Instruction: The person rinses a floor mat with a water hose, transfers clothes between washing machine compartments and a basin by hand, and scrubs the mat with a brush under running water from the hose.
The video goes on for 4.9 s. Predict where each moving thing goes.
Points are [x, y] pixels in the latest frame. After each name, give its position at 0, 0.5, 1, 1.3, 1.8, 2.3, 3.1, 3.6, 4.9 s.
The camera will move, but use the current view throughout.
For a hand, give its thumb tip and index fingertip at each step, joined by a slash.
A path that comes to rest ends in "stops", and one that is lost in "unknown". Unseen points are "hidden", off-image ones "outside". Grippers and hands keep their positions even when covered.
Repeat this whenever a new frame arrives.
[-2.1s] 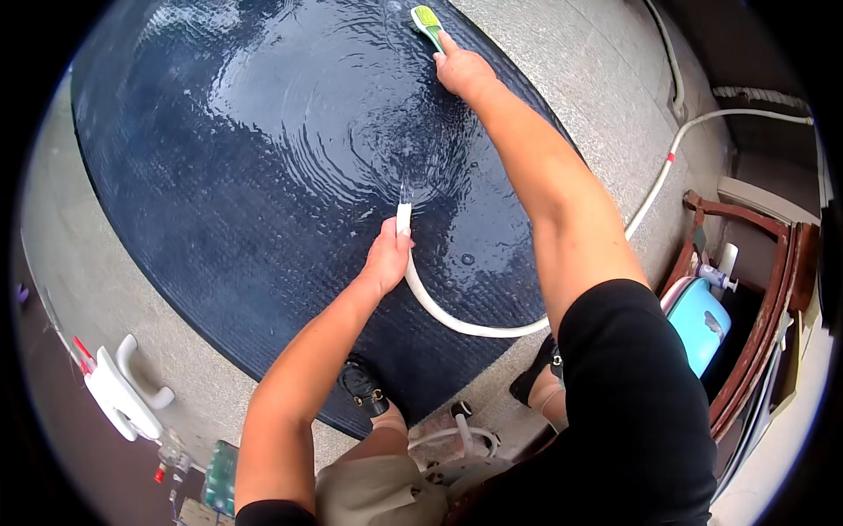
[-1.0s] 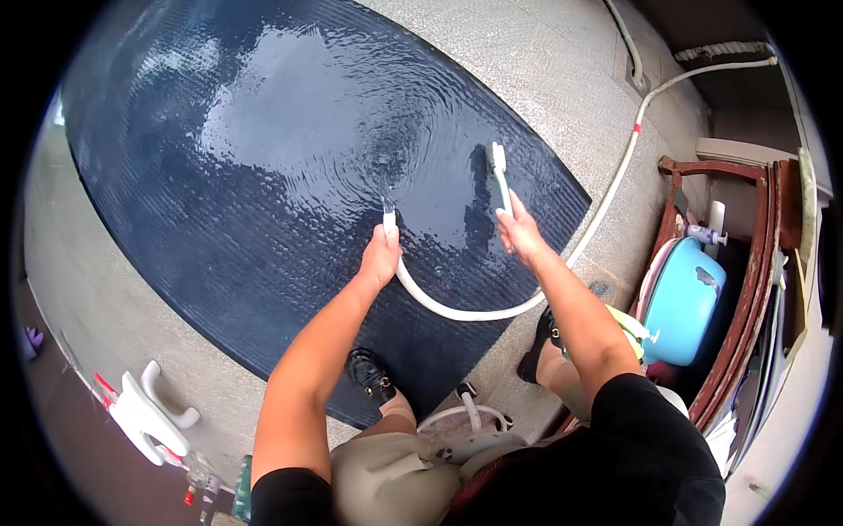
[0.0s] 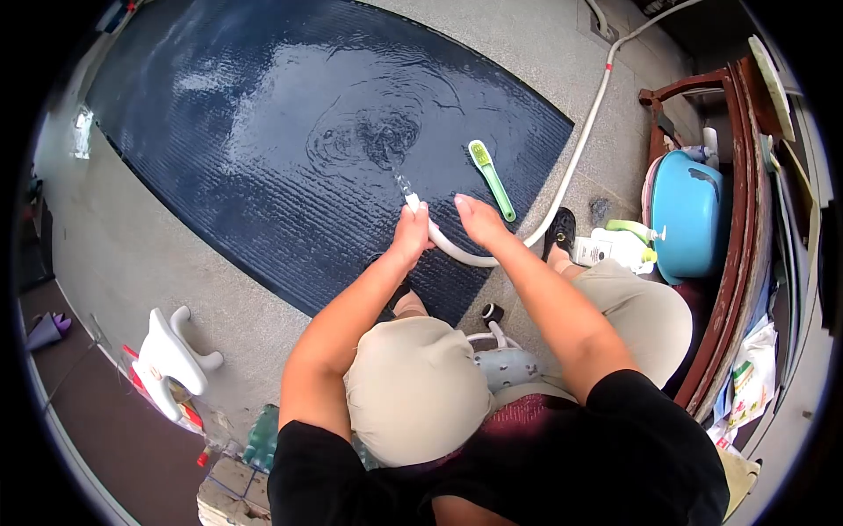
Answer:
white water hose: [540, 231] [550, 230] [558, 221] [557, 217] [560, 217] [567, 201] [570, 186] stops
left hand: [424, 203]/[424, 210] [413, 228]/[423, 226] [357, 357]/[362, 355] [378, 366]/[377, 366] [376, 353]/[376, 352] [380, 356]/[380, 354] unknown
right hand: [457, 201]/[460, 195] [424, 207]/[428, 205] [420, 226]/[427, 246] [413, 236]/[429, 244] [429, 219]/[440, 231] [453, 215]/[456, 233] [473, 202]/[471, 226] [475, 208]/[470, 229] [479, 224]/[475, 249]

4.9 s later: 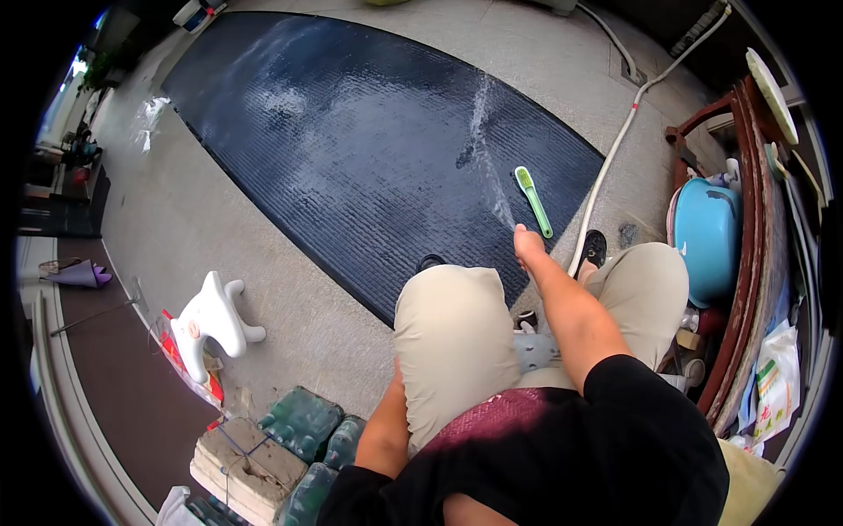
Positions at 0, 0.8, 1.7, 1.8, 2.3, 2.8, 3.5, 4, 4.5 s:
right hand: [519, 226]/[515, 250] [476, 241]/[487, 252] [459, 204]/[470, 219] [460, 204]/[471, 218] [472, 201]/[480, 215] [470, 200]/[476, 215] [487, 202]/[491, 216] [481, 205]/[486, 218] [459, 224]/[465, 235]

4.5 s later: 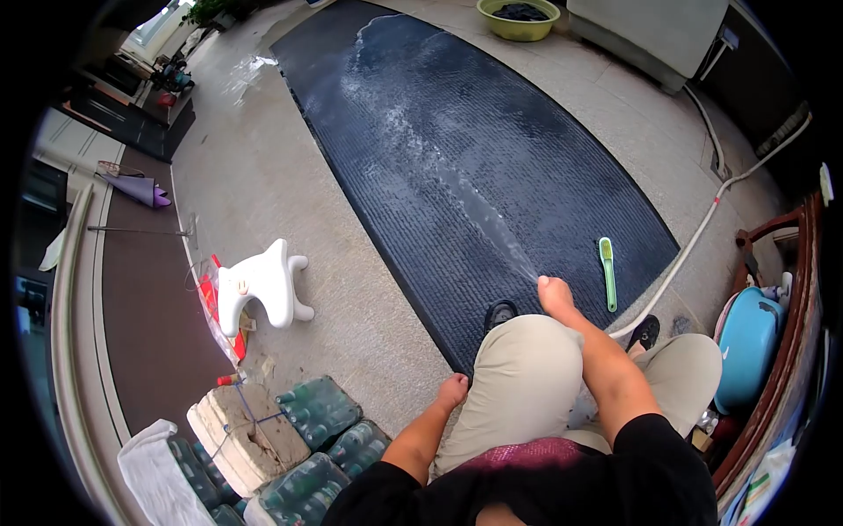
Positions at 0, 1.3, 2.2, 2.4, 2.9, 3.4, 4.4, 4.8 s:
white water hose: [669, 276] [671, 268] [669, 261] [669, 262] [674, 261] [679, 263] stops
right hand: [543, 277]/[543, 288] [529, 275]/[532, 286] [522, 263]/[524, 274] [521, 263]/[522, 273] [530, 265]/[533, 276] [545, 292]/[544, 306] [546, 264]/[547, 279] [550, 269]/[547, 284]

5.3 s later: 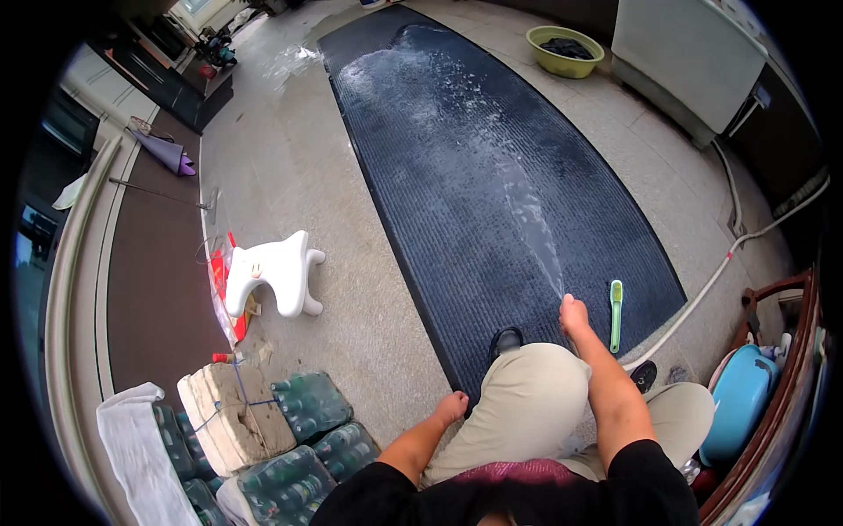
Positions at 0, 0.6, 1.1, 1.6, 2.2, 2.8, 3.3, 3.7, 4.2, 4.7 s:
white water hose: [688, 312] [690, 310] [692, 310] [692, 309] [669, 299] [649, 294] stops
left hand: [467, 397]/[465, 399] [466, 396]/[468, 396] [468, 395]/[468, 394] [467, 395]/[467, 396] [555, 310]/[560, 311] [526, 302]/[535, 308] [518, 304]/[524, 305] stops
right hand: [567, 297]/[563, 312] [578, 290]/[572, 305] [574, 281]/[569, 295] [567, 284]/[564, 299] [529, 257]/[523, 272] [506, 261]/[505, 274] [499, 265]/[497, 281] stops

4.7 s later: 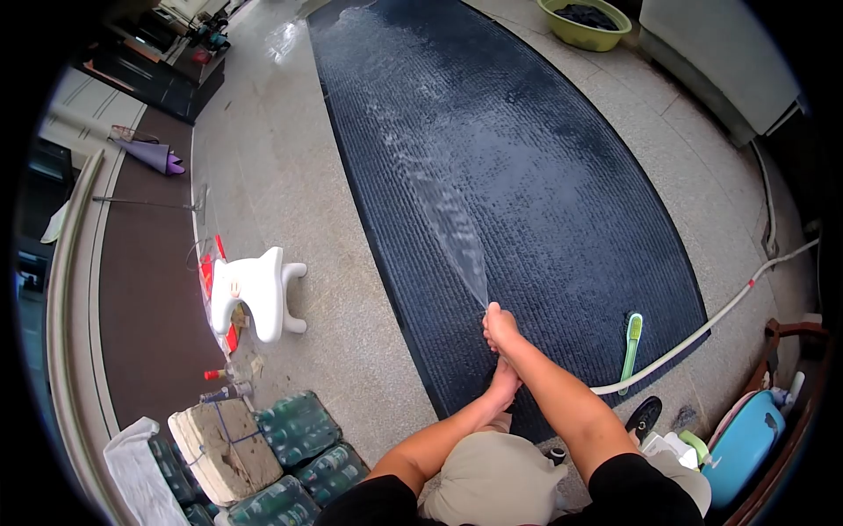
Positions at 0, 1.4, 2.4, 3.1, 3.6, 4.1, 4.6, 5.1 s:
white water hose: [672, 352] [676, 353] [676, 353] [675, 359] [672, 365] [674, 363] [673, 363] [663, 330]
left hand: [517, 352]/[520, 345] [528, 346]/[530, 341] [534, 351]/[540, 349] [542, 351]/[545, 344] [546, 359]/[549, 353] [547, 365]/[547, 357] [544, 368]/[545, 360] [496, 269]/[472, 270]
right hand: [491, 306]/[485, 328] [503, 302]/[497, 321] [521, 303]/[513, 319] [532, 301]/[523, 316] [527, 312]/[520, 327] [532, 311]/[523, 328] [521, 318]/[515, 334] [610, 323]/[609, 323]

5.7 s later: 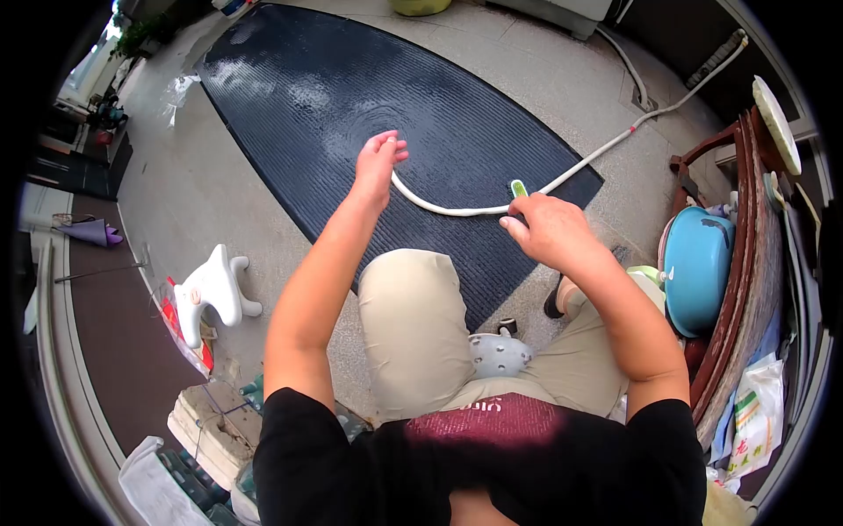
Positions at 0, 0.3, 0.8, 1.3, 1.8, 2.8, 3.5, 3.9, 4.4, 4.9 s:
left hand: [391, 137]/[396, 131] [491, 173]/[489, 179] [434, 156]/[440, 168] [495, 215]/[496, 226] [383, 152]/[417, 156] outside outside outside stops
right hand: [507, 224]/[521, 217] [522, 259]/[531, 247] [559, 172]/[562, 163] [503, 219]/[506, 213] [566, 161]/[553, 154] [689, 131]/[688, 154] outside outside outside outside

